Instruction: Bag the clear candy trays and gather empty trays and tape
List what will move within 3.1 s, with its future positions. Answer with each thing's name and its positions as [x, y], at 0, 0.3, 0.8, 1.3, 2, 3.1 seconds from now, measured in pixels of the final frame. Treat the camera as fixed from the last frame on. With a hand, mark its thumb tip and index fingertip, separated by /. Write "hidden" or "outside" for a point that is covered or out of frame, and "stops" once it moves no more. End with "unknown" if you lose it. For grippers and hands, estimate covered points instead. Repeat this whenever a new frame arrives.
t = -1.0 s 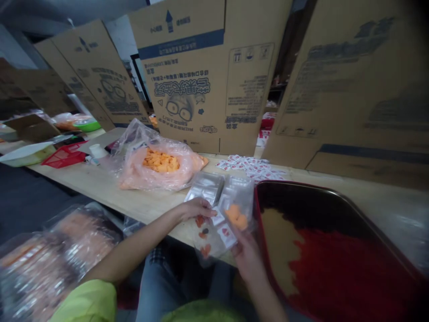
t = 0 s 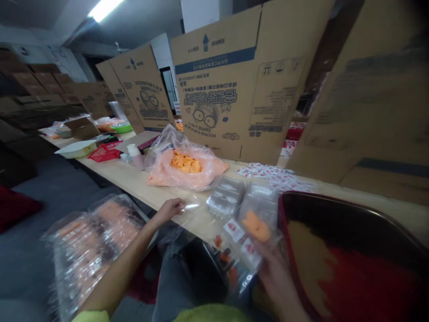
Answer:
clear tray filled with candy: [241, 244] [249, 217] [248, 211] [239, 215] [223, 228] [201, 252]
small clear plastic bag: [190, 217] [199, 236] [208, 252] [209, 260] [215, 250] [199, 261]
left hand: [187, 206]/[185, 208] [191, 233]/[190, 229] [196, 256]/[193, 242] [195, 248]/[193, 237] [199, 241]/[202, 235] [196, 224]/[201, 217]
right hand: [254, 240]/[255, 229] [259, 221]/[262, 210] [255, 218]/[266, 205] [248, 222]/[256, 208] [235, 223]/[236, 212] [223, 209]/[222, 206]

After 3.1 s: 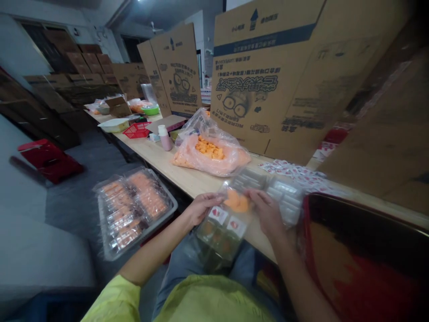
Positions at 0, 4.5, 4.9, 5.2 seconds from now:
stack of empty clear trays: [247, 182] [250, 185] [247, 178] [282, 191]
left hand: [223, 200]/[226, 197] [257, 183]/[251, 185] [250, 177]/[248, 179] [287, 189]/[283, 188]
right hand: [251, 192]/[248, 190] [369, 283]/[350, 276] [364, 274]/[346, 271] [367, 265]/[351, 262]

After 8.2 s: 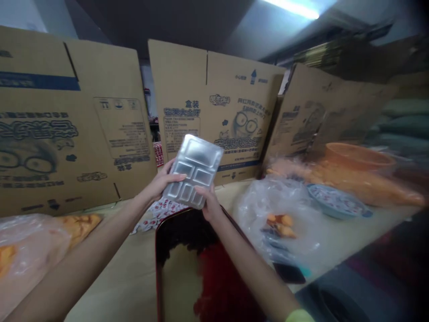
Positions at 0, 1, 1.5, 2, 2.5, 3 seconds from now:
stack of empty clear trays: [193, 170] [236, 189] [241, 184] [247, 180] stops
stack of empty clear trays: [193, 176] [236, 192] [241, 188] [247, 184] [249, 187] [249, 187]
left hand: [185, 177]/[182, 161] [230, 182]/[230, 188] unknown
right hand: [197, 188]/[204, 174] [235, 190]/[233, 190] unknown

